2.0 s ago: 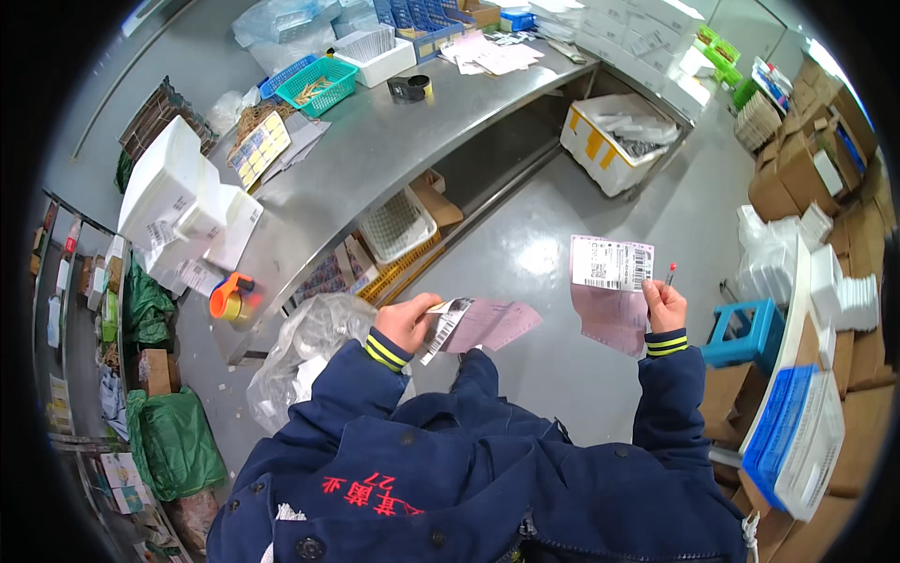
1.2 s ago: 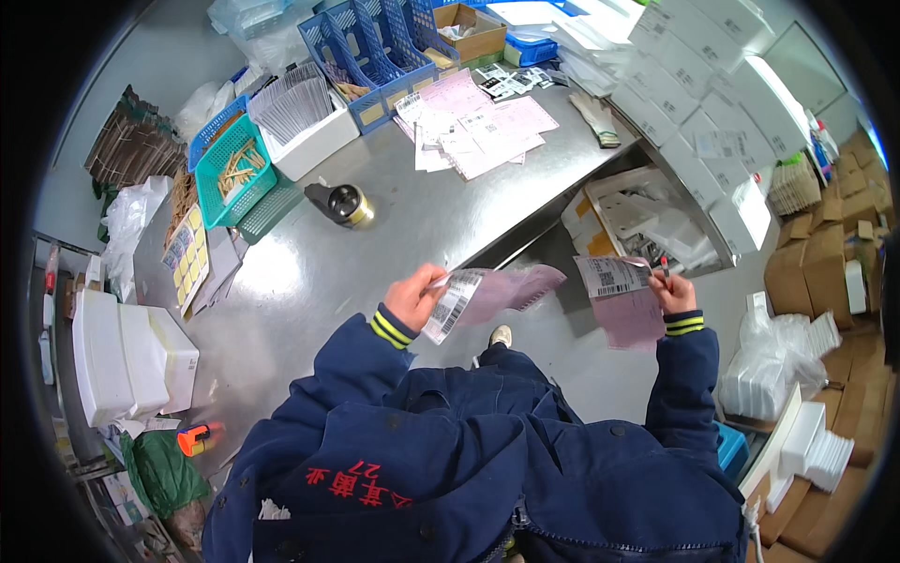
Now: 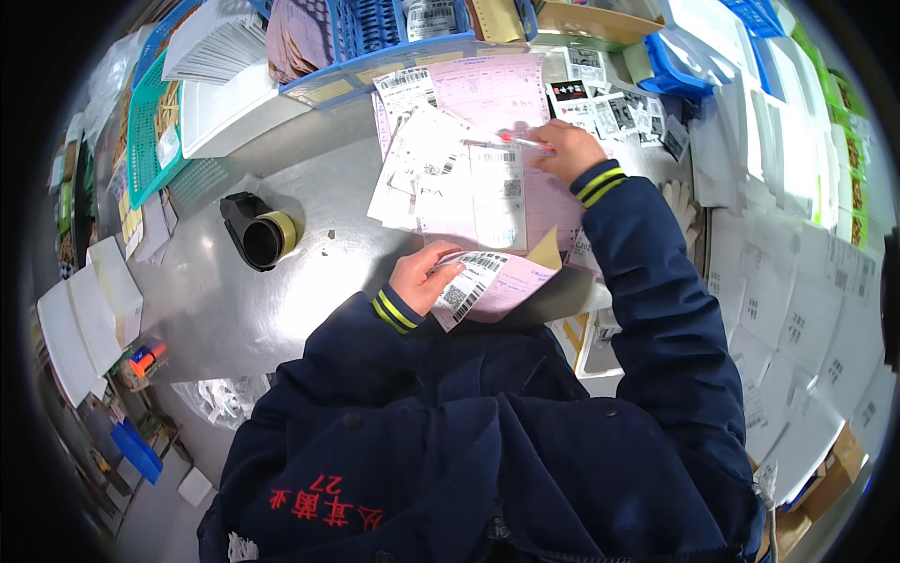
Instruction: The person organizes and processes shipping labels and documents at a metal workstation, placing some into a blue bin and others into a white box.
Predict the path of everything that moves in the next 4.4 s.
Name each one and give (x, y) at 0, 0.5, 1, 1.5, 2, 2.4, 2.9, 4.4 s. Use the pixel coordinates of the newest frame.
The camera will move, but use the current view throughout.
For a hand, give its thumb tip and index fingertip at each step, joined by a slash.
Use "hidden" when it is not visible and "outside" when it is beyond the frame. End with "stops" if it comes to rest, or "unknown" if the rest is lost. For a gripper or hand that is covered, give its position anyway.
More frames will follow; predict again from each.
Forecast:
red pen: (526, 142) (499, 136) (588, 127) (591, 70) outside outside outside (712, 232)
pink form with shipping label: (495, 283) (519, 266) (501, 166) (514, 134) outside (480, 39) outside (470, 5)
left hand: (459, 267)/(460, 254) (481, 249)/(480, 234) (439, 163)/(437, 142) (464, 100)/(465, 69) outside (397, 46)/(382, 20) outside outside
right hand: (539, 162)/(536, 140) (516, 157)/(512, 144) (572, 170)/(559, 130) (553, 98)/(552, 101) outside outside outside (687, 223)/(680, 216)

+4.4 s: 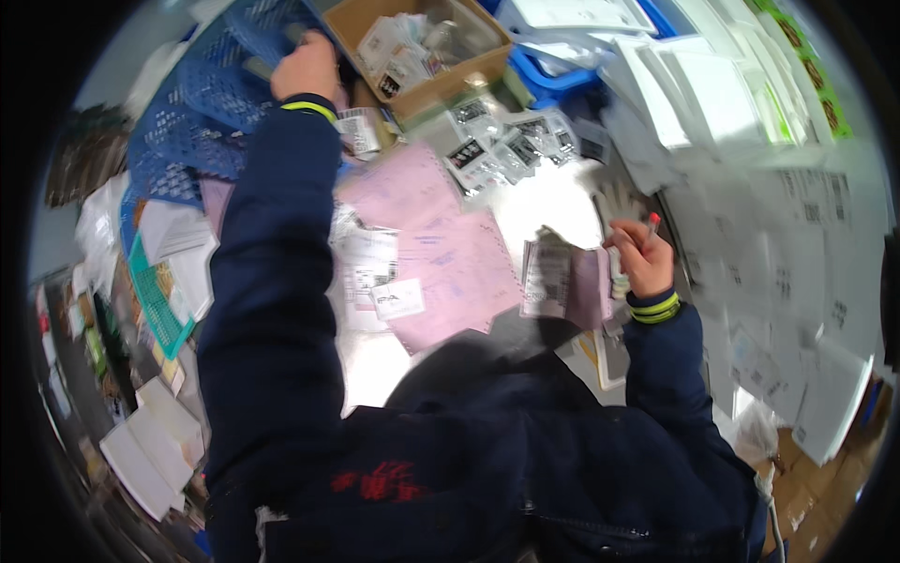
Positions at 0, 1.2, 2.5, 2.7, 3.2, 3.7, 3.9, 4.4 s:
red pen: (651, 229) (642, 298) (443, 300) (482, 341) (443, 251) (372, 224) (397, 234) (461, 322)
bunch of pink forms with shipping labels: (567, 280) (587, 339) (459, 344) (466, 361) (464, 337) (468, 337) (468, 332) (448, 326)
left hand: (321, 54)/(314, 51) (538, 374)/(544, 369) (444, 372)/(440, 364) (441, 383)/(439, 376) (418, 359)/(417, 352) (419, 355)/(418, 347) (420, 355)/(417, 348) (431, 368)/(428, 361)
right hand: (620, 234)/(613, 229) (611, 318)/(615, 297) (450, 303)/(442, 296) (487, 338)/(468, 334) (432, 277)/(436, 272) (387, 239)/(383, 227) (400, 261)/(401, 251) (451, 325)/(443, 318)

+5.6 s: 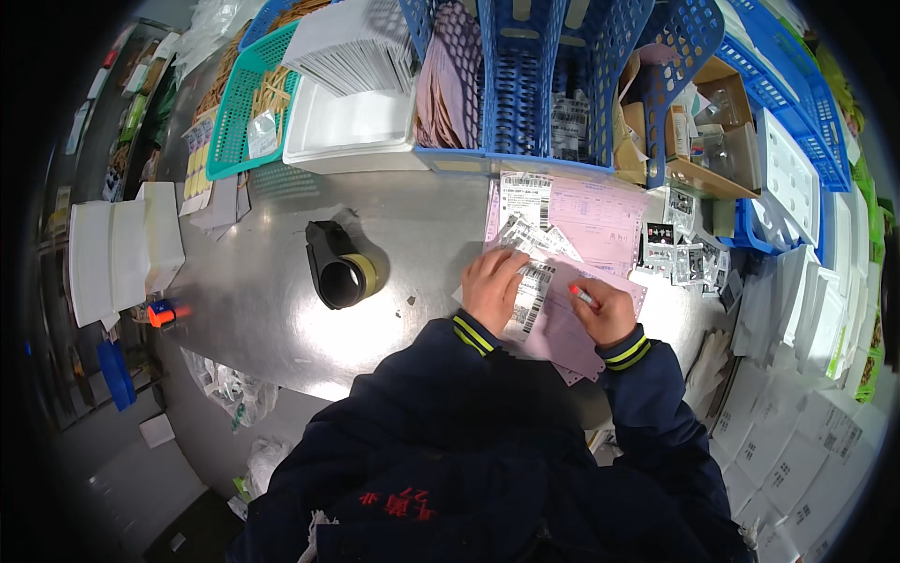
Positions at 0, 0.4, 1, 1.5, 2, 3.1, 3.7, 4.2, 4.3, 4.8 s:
red pen: (585, 297) (583, 316) (591, 313) (597, 315) (560, 283) (500, 310) (598, 219) (664, 255) (666, 259) (667, 279)
pink perforated sheet: hidden (446, 81) (441, 82) (441, 77) (395, 215) (393, 317) (390, 117) (446, 57) (449, 55) (459, 75)
left hand: (519, 277)/(522, 258) (468, 160)/(456, 145) (467, 134)/(434, 121) (450, 122)/(437, 120) (319, 270)/(323, 269) (327, 351)/(340, 329) (354, 146)/(351, 100) (429, 48)/(422, 20) (434, 48)/(423, 17) (439, 65)/(420, 31)
right hand: (576, 303)/(576, 285) (573, 319)/(572, 304) (582, 319)/(580, 303) (588, 320)/(586, 305) (538, 291)/(520, 300) (437, 321)/(455, 333) (552, 230)/(544, 213) (622, 254)/(615, 245) (625, 260)/(619, 250) (626, 275)/(620, 268)

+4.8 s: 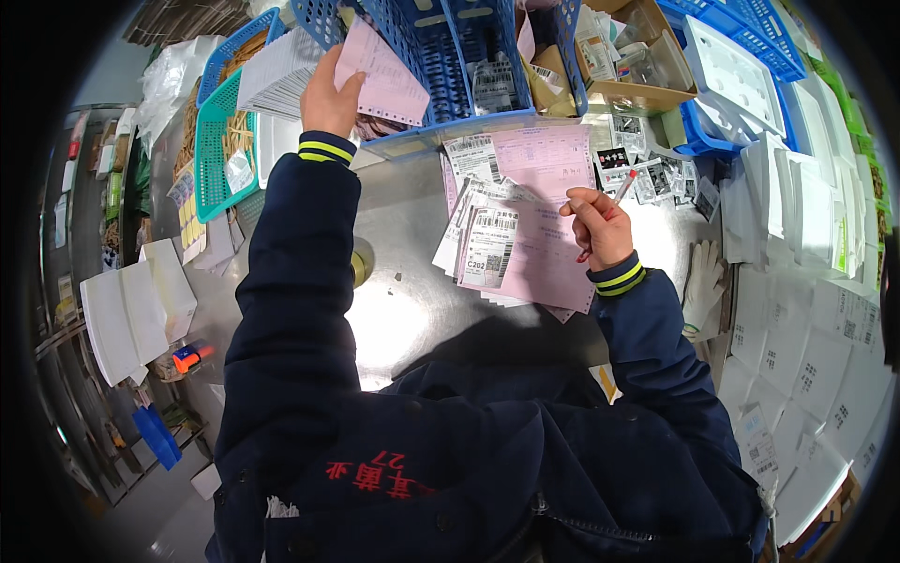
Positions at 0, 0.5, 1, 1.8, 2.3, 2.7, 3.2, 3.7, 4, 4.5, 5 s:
red pen: (620, 194) (616, 197) (611, 194) (610, 186) (564, 222) (537, 254) (547, 271) (548, 271) (618, 248) (524, 196) (553, 185)
bunch of pink forms with shipping labels: (525, 253) (525, 253) (525, 253) (525, 253) (525, 253) (521, 257) (524, 243) (524, 244) (528, 256) (520, 291) (519, 297)
pink perforated sheet: (381, 75) (369, 75) (361, 75) (377, 80) (379, 100) hidden hidden hidden hidden hidden hidden
pink form with small white label: hidden hidden hidden hidden hidden hidden (537, 215) (537, 215) (537, 215) (504, 220) (500, 224)
left hand: (359, 73)/(337, 50) (342, 78)/(315, 50) (345, 82)/(325, 51) (368, 92)/(366, 79) (471, 230)/(447, 191) (489, 232)/(464, 201) (500, 264)/(511, 240) (496, 266)/(505, 239) (491, 275)/(500, 253) (479, 283)/(495, 267) (478, 286)/(492, 271)
right hand: (578, 201)/(572, 196) (573, 204)/(566, 200) (569, 201)/(563, 196) (569, 195)/(562, 191) (539, 244)/(547, 233) (523, 270)/(533, 261) (531, 272)/(536, 264) (535, 275)/(533, 267) (579, 241)/(574, 235) (517, 222)/(536, 197) (520, 213)/(531, 203)

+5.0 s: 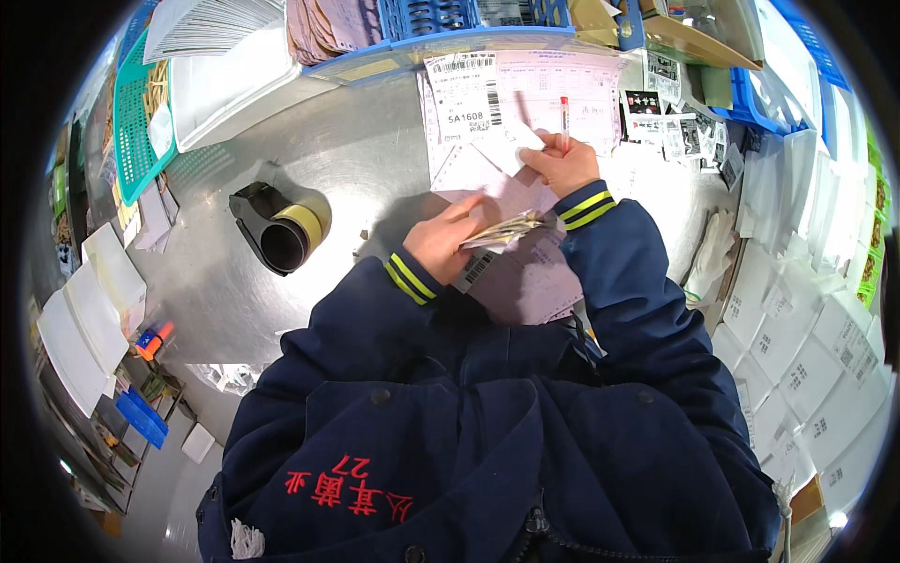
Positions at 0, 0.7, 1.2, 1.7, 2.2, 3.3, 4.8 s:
red pen: (565, 121) (588, 129) (693, 146) (810, 230) (695, 150) (693, 198) (681, 203)
bunch of pink forms with shipping labels: (520, 263) (533, 268) (529, 244) (517, 166) (641, 180) stops
pink form with small white label: (501, 172) (521, 171) (607, 172) (706, 194) (566, 217) (553, 235) (539, 215)
left hand: (466, 244)/(485, 227) (476, 258)/(498, 236) (463, 226)/(469, 205) (440, 151)/(418, 123) (553, 165)/(564, 143) (565, 175)/(570, 142) (555, 176)/(558, 137)
right hand: (522, 153)/(533, 139) (550, 163)/(549, 156) (631, 164)/(625, 160) (748, 212)/(741, 192) (625, 179)/(623, 195) (616, 219)/(599, 238) (608, 221)/(594, 235)

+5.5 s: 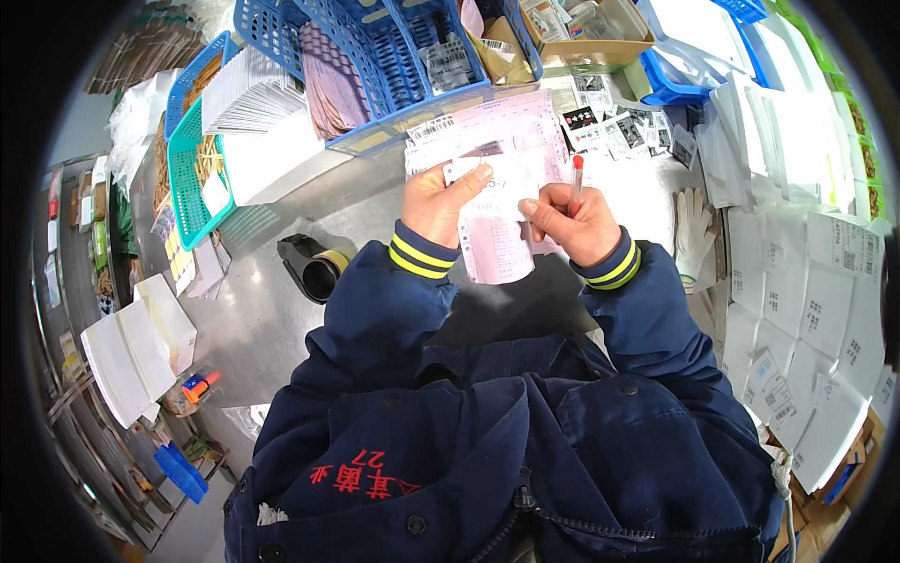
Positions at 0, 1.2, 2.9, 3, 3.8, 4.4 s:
red pen: (575, 184) (533, 158) (518, 290) (554, 252) (475, 250) (481, 250)
pink form with small white label: (495, 215) (463, 222) (496, 205) stops
pink form with printed table: hidden (455, 237) (424, 232) stops
red pen cap: hidden hidden (466, 331) (448, 326) (450, 287) (436, 287)
left hand: (485, 173)/(490, 150) (475, 205)/(475, 179) (466, 345)/(454, 345) (448, 340)/(440, 342) (448, 295)/(440, 288) (442, 296)/(435, 291)
right hand: (526, 206)/(545, 231) (497, 181)/(497, 177) (519, 270)/(512, 296) (543, 248)/(534, 273) (459, 254)/(458, 248) (454, 259)/(454, 264)

